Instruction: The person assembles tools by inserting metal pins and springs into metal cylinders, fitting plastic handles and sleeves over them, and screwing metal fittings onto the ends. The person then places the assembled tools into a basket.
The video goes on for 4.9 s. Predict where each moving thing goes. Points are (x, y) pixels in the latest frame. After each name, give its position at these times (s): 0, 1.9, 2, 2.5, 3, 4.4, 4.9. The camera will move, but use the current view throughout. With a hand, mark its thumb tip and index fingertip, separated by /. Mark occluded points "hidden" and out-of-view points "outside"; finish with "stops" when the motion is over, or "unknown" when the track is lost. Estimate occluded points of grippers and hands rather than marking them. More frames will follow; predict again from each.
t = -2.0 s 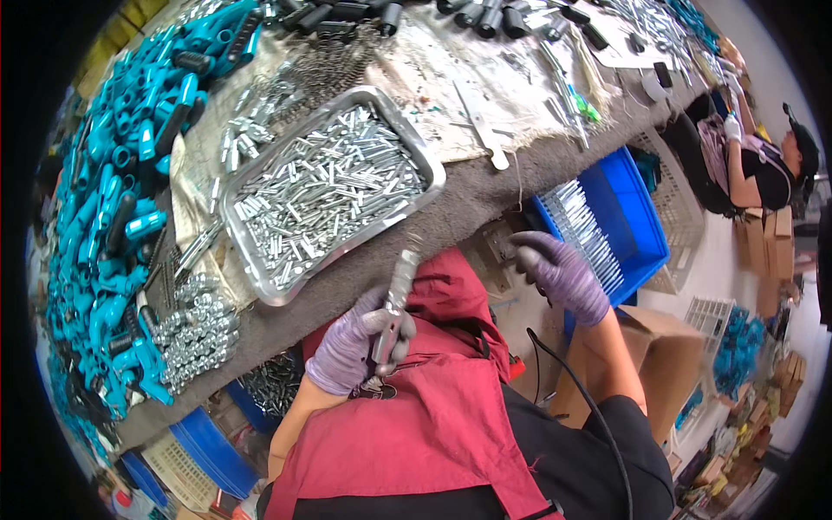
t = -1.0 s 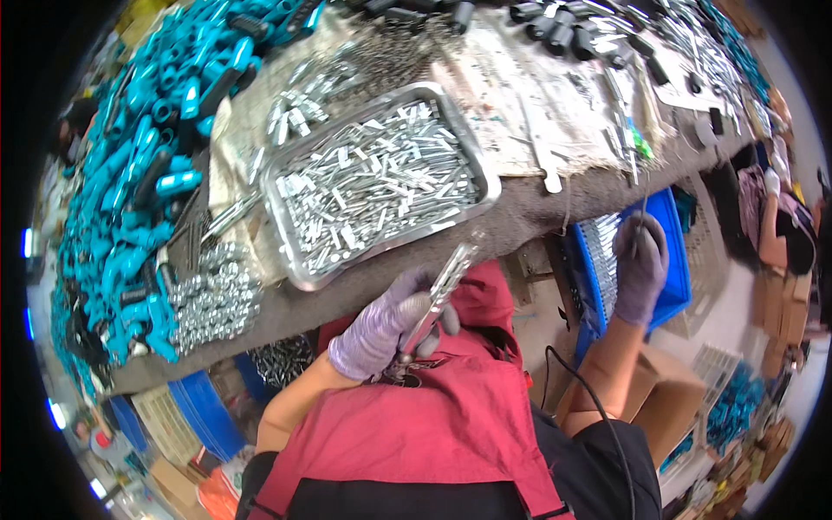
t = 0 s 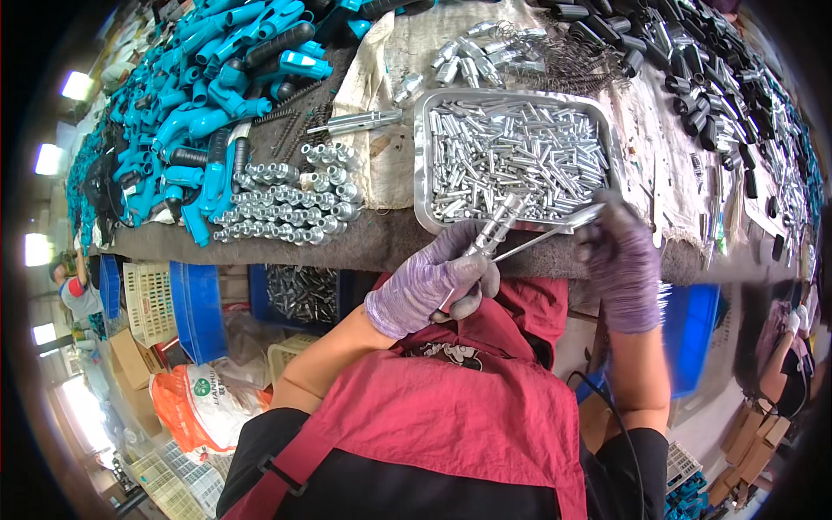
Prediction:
metal cylinder tool body: (478, 252) (446, 209) (436, 213) (445, 211) (462, 235) (440, 278) hidden
teal plastic sleeve: hidden hidden hidden outside (548, 140) (470, 240) (475, 258)
left hand: (486, 266)/(496, 228) (434, 221)/(452, 193) (424, 227)/(440, 198) (432, 226)/(454, 211) (449, 244)/(470, 235) (464, 277)/(477, 251) (479, 296)/(487, 257)
right hand: (613, 206)/(593, 198) (482, 54)/(474, 53) outside outside (578, 85)/(563, 77) (504, 160)/(510, 140) (498, 280)/(486, 266)

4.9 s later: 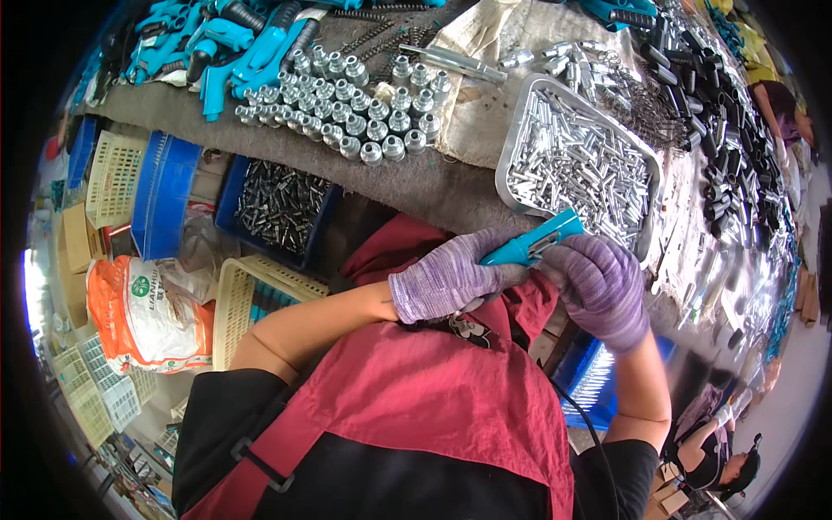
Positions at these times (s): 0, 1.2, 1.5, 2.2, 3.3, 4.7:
teal plastic sleeve: (533, 242) (501, 309) (524, 299) (502, 273) (554, 267) (494, 176)
left hand: (529, 279)/(532, 244) (498, 337)/(505, 303) (503, 331)/(507, 288) (481, 298)/(487, 282) (529, 303)/(535, 262) (461, 212)/(475, 172)
right hand: (548, 270)/(550, 254) (506, 329)/(514, 300) (597, 215)/(594, 200) (604, 158)/(607, 149) (535, 278)/(549, 247) (619, 182)/(622, 170)

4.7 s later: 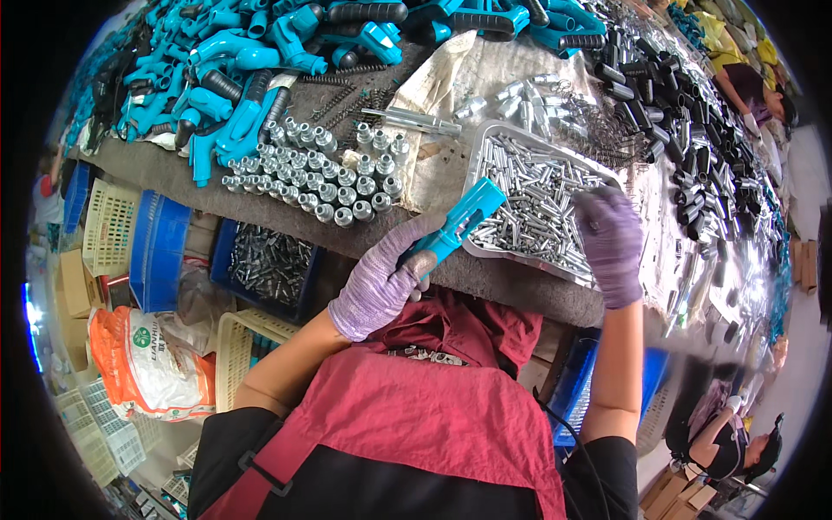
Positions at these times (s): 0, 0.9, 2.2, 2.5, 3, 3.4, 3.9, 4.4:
metal cylinder tool body: hidden (412, 313) (452, 322) (449, 314) (457, 327) (434, 351) hidden hidden
teal plastic sleeve: (455, 226) (457, 244) (493, 261) (485, 257) (512, 269) (501, 314) (478, 291) (467, 227)
black plastic grip sleeve: hidden hidden hidden (651, 144) (647, 190) (579, 273) (520, 278) (501, 224)
left hand: (428, 263)/(437, 224) (425, 255)/(447, 233) (458, 276)/(494, 263) (450, 272)/(483, 262) (479, 280)/(506, 261) (476, 313)/(500, 303) (475, 315)/(490, 265) (465, 254)/(471, 218)
right hand: (581, 209)/(582, 198) (524, 233)/(533, 229) (653, 177)/(650, 159) (652, 162)/(647, 134) (649, 207)/(659, 176) (575, 296)/(565, 262) (574, 243)/(564, 212) (636, 179)/(636, 165)

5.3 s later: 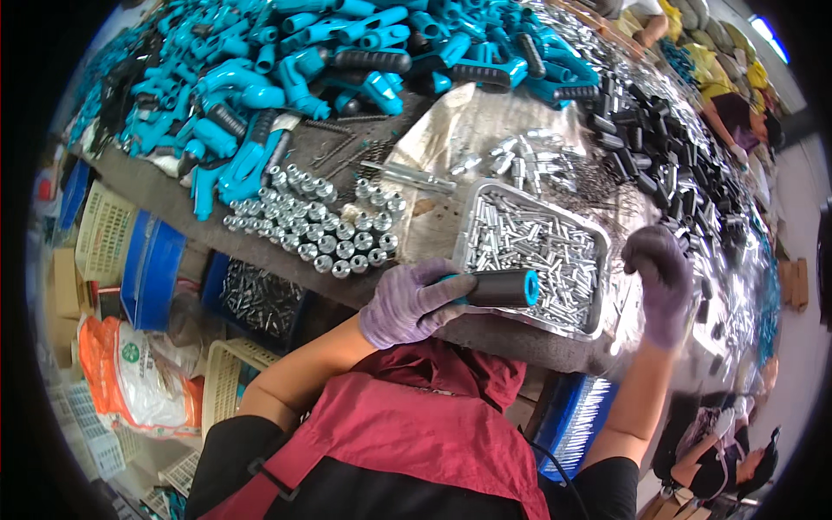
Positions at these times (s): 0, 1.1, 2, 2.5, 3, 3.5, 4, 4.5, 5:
teal plastic sleeve: (462, 289) (453, 281) (463, 301) (457, 305) (459, 316) (458, 357) (462, 378) (475, 384) (470, 352)
black plastic grip sleeve: (501, 289) (497, 268) (504, 299) (499, 308) (501, 317) (508, 329) (509, 386) (515, 388) (502, 370)
teal pistol-grip handle: (485, 74) (501, 75) (581, 309) (588, 323) (592, 343) (598, 300) (594, 392) (594, 380) (562, 400)
left hand: (463, 310)/(475, 280) (463, 303)/(469, 257) (460, 316)/(477, 280) (466, 323)/(471, 282) (469, 330)/(465, 297) (481, 379)/(500, 352) (460, 405)/(484, 371) (481, 401)/(489, 369) (468, 344)/(485, 328)
right hand: (631, 254)/(631, 240) (530, 62)/(524, 67) (601, 322)/(600, 277) (571, 340)/(584, 300) (604, 318)/(598, 277) (695, 316)/(650, 278) (665, 335)/(621, 289) (668, 341)/(651, 280) (571, 352)/(564, 355)

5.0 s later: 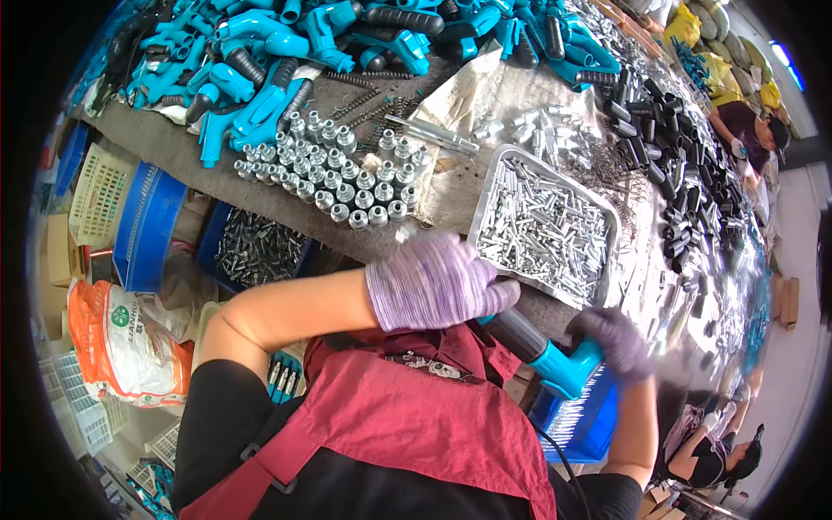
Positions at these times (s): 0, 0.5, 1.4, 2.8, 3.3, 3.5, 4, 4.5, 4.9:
metal cylinder tool body: hidden (431, 138) (498, 282) (499, 295) (496, 297) (498, 296) (497, 296) (498, 300) (495, 306)
teal plastic sleeve: (484, 313) (431, 207) (469, 289) (470, 300) hidden hidden hidden hidden hidden
black plastic grip sleeve: (516, 333) (426, 286) hidden hidden hidden hidden hidden hidden hidden
teal pistol-grip handle: (575, 367) (447, 336) hidden hidden hidden hidden hidden hidden hidden
threaded metal nozzle fitting: hidden (537, 233) (547, 267) (549, 290) (551, 293) (556, 293) (554, 293) (553, 298) (544, 305)
left hand: (482, 304)/(500, 289) (452, 237)/(469, 192) (498, 310)/(502, 275) (499, 323)/(504, 284) (493, 325)/(502, 290) (492, 325)/(501, 289) (494, 326)/(503, 288) (495, 328)/(502, 294) (492, 335)/(497, 299)
right hand: (582, 321)/(571, 325) (512, 222)/(505, 208) (543, 277)/(536, 250) (542, 313)/(546, 276) (540, 310)/(553, 276) (536, 314)/(547, 275) (531, 315)/(546, 280) (536, 322)/(547, 286) (529, 325)/(542, 294)

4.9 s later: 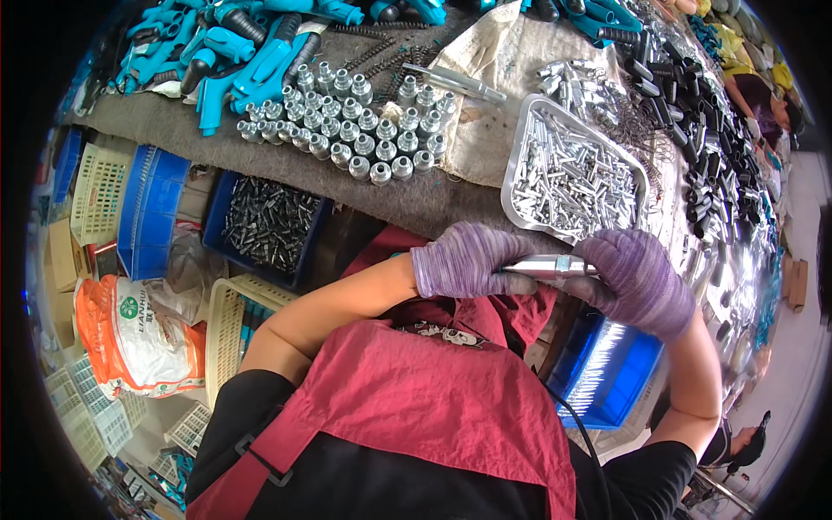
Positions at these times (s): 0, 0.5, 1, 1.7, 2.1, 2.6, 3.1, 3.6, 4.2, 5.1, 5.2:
metal cylinder tool body: (530, 266) (540, 302) (543, 297) (550, 311) (551, 291) (501, 252) (500, 239) (519, 288) (520, 316) (512, 293) (507, 279)
teal pistol-grip handle: hidden hidden (394, 268) (394, 276) (404, 272) (420, 267) (395, 267) (372, 267) (381, 274) stops
threaded metal nozzle fitting: (577, 266) (587, 320) (591, 302) (565, 314) (566, 293) (508, 260) (471, 142) (471, 130) stops
threaded metal nozzle fitting: hidden hidden hidden hidden hidden hidden hidden hidden (589, 269) (576, 281) (569, 294)
left hand: (529, 298)/(532, 260) (526, 321)/(530, 295) (535, 322)/(530, 289) (543, 319)/(542, 293) (542, 313)/(545, 290) (503, 301)/(525, 273) (502, 269)/(493, 233) (494, 311)/(493, 271) (498, 339)/(496, 301) (503, 319)/(497, 286) (500, 308)/(502, 268)
right hand: (571, 288)/(583, 255) (582, 331)/(597, 296) (577, 325)/(588, 295) (563, 326)/(574, 317) (571, 293)/(581, 285) (542, 276)/(531, 242) (476, 148)/(484, 128) (550, 100)/(546, 88) (577, 281)/(579, 247) (563, 295)/(571, 258) (561, 307)/(568, 273)

